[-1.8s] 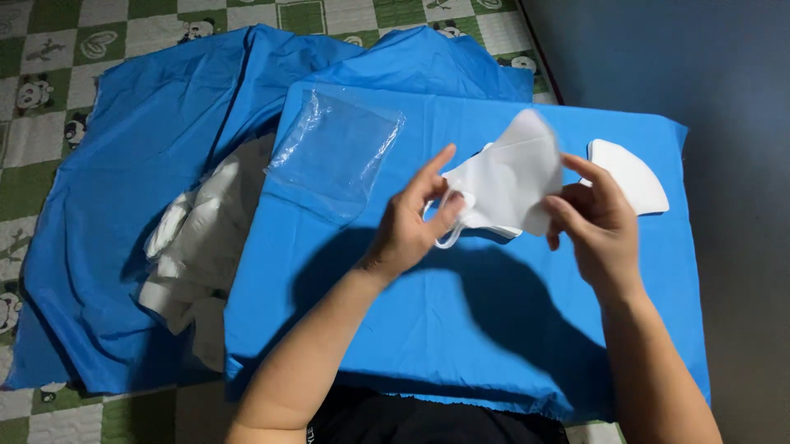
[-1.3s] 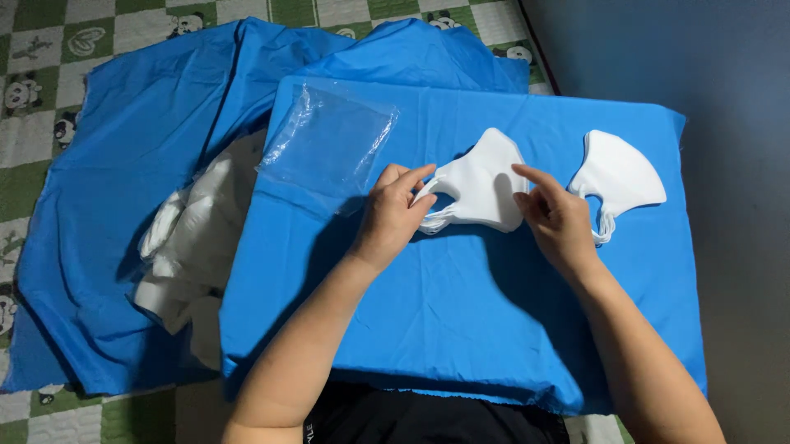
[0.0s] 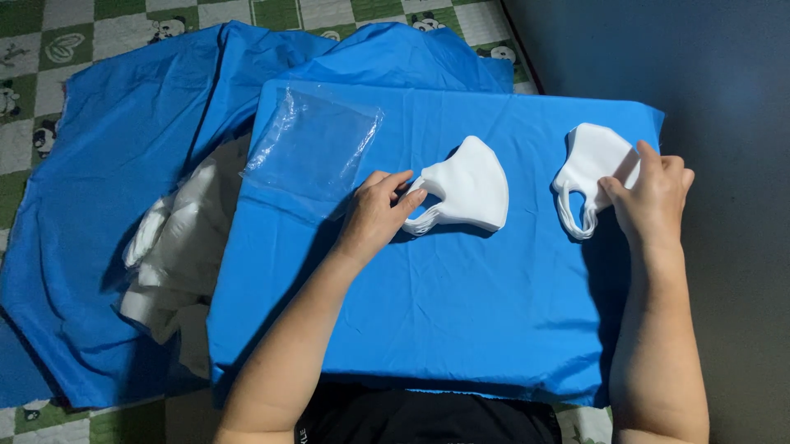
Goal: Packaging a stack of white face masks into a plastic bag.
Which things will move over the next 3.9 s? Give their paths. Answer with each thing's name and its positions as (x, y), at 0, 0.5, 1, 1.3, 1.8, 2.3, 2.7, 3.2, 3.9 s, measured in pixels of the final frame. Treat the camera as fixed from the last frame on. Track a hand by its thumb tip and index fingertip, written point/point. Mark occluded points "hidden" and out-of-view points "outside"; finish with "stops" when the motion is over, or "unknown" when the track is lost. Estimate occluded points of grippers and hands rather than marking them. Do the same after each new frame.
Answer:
white face mask: (599, 163) (605, 165) (485, 178) (472, 178) stops
white face mask: hidden hidden (599, 167) (599, 167) (599, 167) (599, 167) (598, 168) (598, 168) (553, 171)
left hand: (422, 192)/(411, 171) (422, 192)/(403, 158) (443, 213)/(435, 158) (415, 188)/(415, 155) (414, 204)/(417, 174) (424, 198)/(412, 167) (422, 197)/(409, 167) (421, 197)/(408, 167) (434, 206)/(425, 150)
right hand: (605, 182)/(641, 142) (635, 168)/(644, 162) (528, 207)/(532, 167) (516, 193)/(522, 154) (504, 201)/(491, 182) (601, 175)/(608, 146) (623, 185)/(659, 153) (622, 186)/(635, 165) (591, 188)/(596, 175)

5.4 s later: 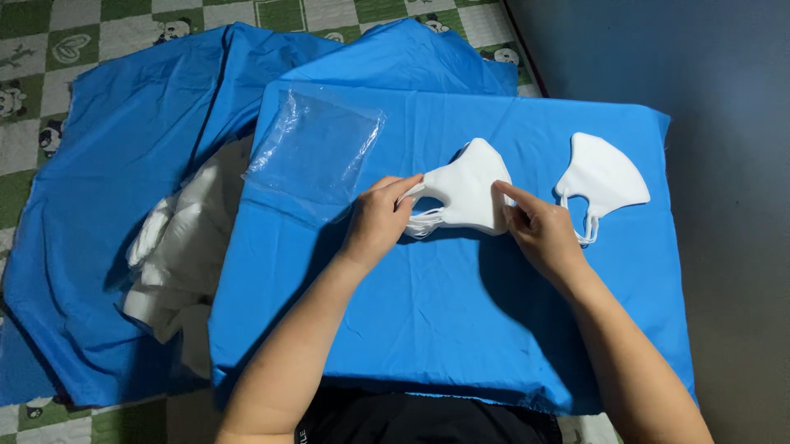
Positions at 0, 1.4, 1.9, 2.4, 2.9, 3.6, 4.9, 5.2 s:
white face mask: (604, 175) (600, 170) (588, 174) (478, 184) (471, 187) (473, 188) hidden hidden
white face mask: hidden hidden hidden (603, 177) (603, 177) (596, 175) (491, 188) (478, 181)
left hand: (409, 199)/(423, 172) (423, 196)/(412, 167) (433, 208)/(424, 157) (415, 190)/(416, 159) (416, 206)/(418, 180) (422, 193)/(412, 166) (438, 229)/(440, 162) (419, 190)/(417, 155)
right hand: (513, 213)/(502, 184) (611, 192)/(640, 149) (625, 185)/(630, 174) (517, 200)/(527, 160) (507, 202)/(494, 189) (605, 193)/(645, 148) (542, 198)/(547, 175) (518, 188)/(529, 155)

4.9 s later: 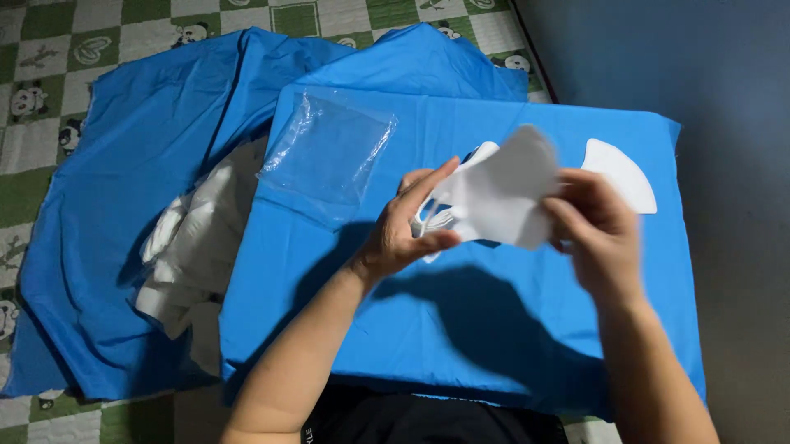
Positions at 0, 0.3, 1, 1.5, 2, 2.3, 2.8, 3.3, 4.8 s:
stack of white face masks: (469, 197) (469, 197) (469, 197) (469, 197) (469, 197) (469, 197) (469, 197) (469, 197) (494, 196)
white face mask: (504, 191) (490, 184) (481, 192) (482, 189) (482, 189) (482, 189) hidden hidden hidden
white face mask: (620, 173) (620, 173) (620, 173) (620, 173) (603, 180) (605, 187) (507, 200) (486, 187) hidden
left hand: (449, 231)/(452, 164) (430, 192)/(428, 157) (433, 202)/(431, 170) (433, 200)/(426, 170) (431, 194)/(425, 167) (433, 195)/(426, 167) (456, 236)/(442, 158) (427, 196)/(429, 165) (488, 188)/(462, 169)
right hand: (554, 202)/(560, 179) (530, 192)/(541, 159) (517, 198)/(508, 185) (575, 183)/(573, 166) (615, 193)/(652, 158) (632, 193)/(642, 180) (559, 214)/(558, 194) (525, 196)/(533, 161) (503, 200)/(529, 163)

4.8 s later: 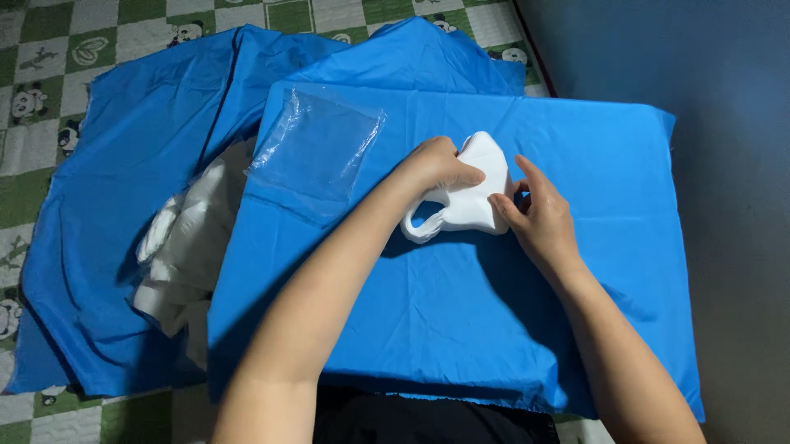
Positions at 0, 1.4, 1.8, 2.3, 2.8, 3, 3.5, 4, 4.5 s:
stack of white face masks: (473, 191) (467, 196) (470, 196) (468, 198) (454, 209) (451, 220) (464, 213) (466, 226) (460, 246)
left hand: (479, 184)/(455, 164) (472, 223)/(455, 187) (473, 222)/(454, 187) (469, 226)/(452, 188) (450, 229)/(426, 188) (448, 238)/(424, 197) (461, 231)/(441, 197) (469, 241)/(443, 202) (409, 289)/(400, 248)
right hand: (495, 195)/(522, 157) (487, 220)/(502, 167) (484, 223)/(496, 168) (477, 232)/(504, 167) (513, 226)/(521, 160) (520, 216)/(512, 167) (536, 205)/(499, 168) (473, 247)/(484, 182) (479, 231)/(484, 182)

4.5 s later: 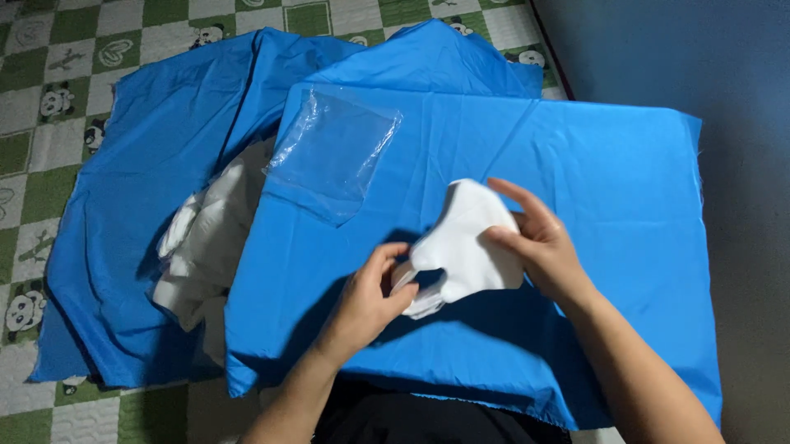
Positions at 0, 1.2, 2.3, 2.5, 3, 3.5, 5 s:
stack of white face masks: (469, 247) (447, 258) (447, 254) (448, 255) (443, 256) (449, 245) (446, 212)
clear plastic bag: (336, 153) (361, 167) (434, 173) (438, 172) (440, 168) (453, 166) (442, 165)
left hand: (417, 290)/(410, 248) (355, 207)/(332, 155) (430, 195)/(436, 177) (433, 188)/(441, 174) (436, 201)/(443, 184) (438, 224)/(413, 189) (418, 211)/(432, 210)
right hand: (490, 232)/(495, 183) (461, 242)/(463, 199) (461, 243)/(463, 195) (457, 246)/(453, 208) (456, 247)/(441, 221) (468, 238)/(464, 214) (490, 216)/(447, 186)

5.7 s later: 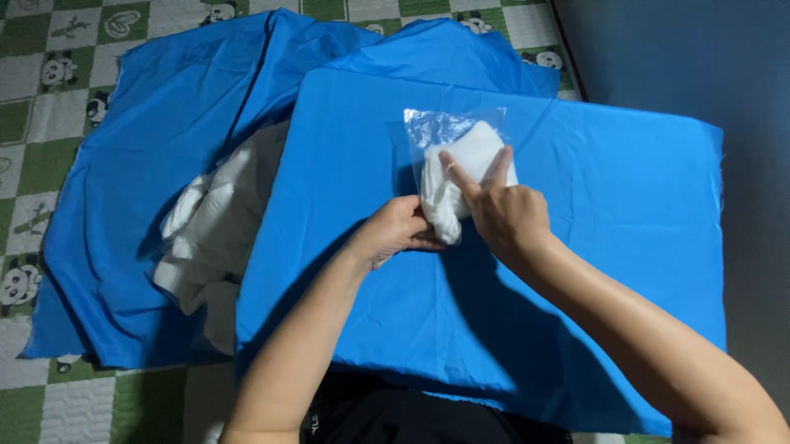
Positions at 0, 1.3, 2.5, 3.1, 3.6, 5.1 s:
stack of white face masks: (467, 170) (452, 148) (462, 143) (459, 145) (465, 141) (463, 151)
left hand: (438, 222)/(449, 210) (418, 196)/(401, 164) (453, 196)/(463, 176) (432, 204)/(424, 179) (430, 182)/(432, 145) (421, 195)/(416, 191)
right hand: (480, 193)/(446, 159) (477, 214)/(460, 181) (473, 183)/(479, 157) (478, 179)/(478, 160) (482, 186)/(466, 166) (503, 234)/(477, 213)

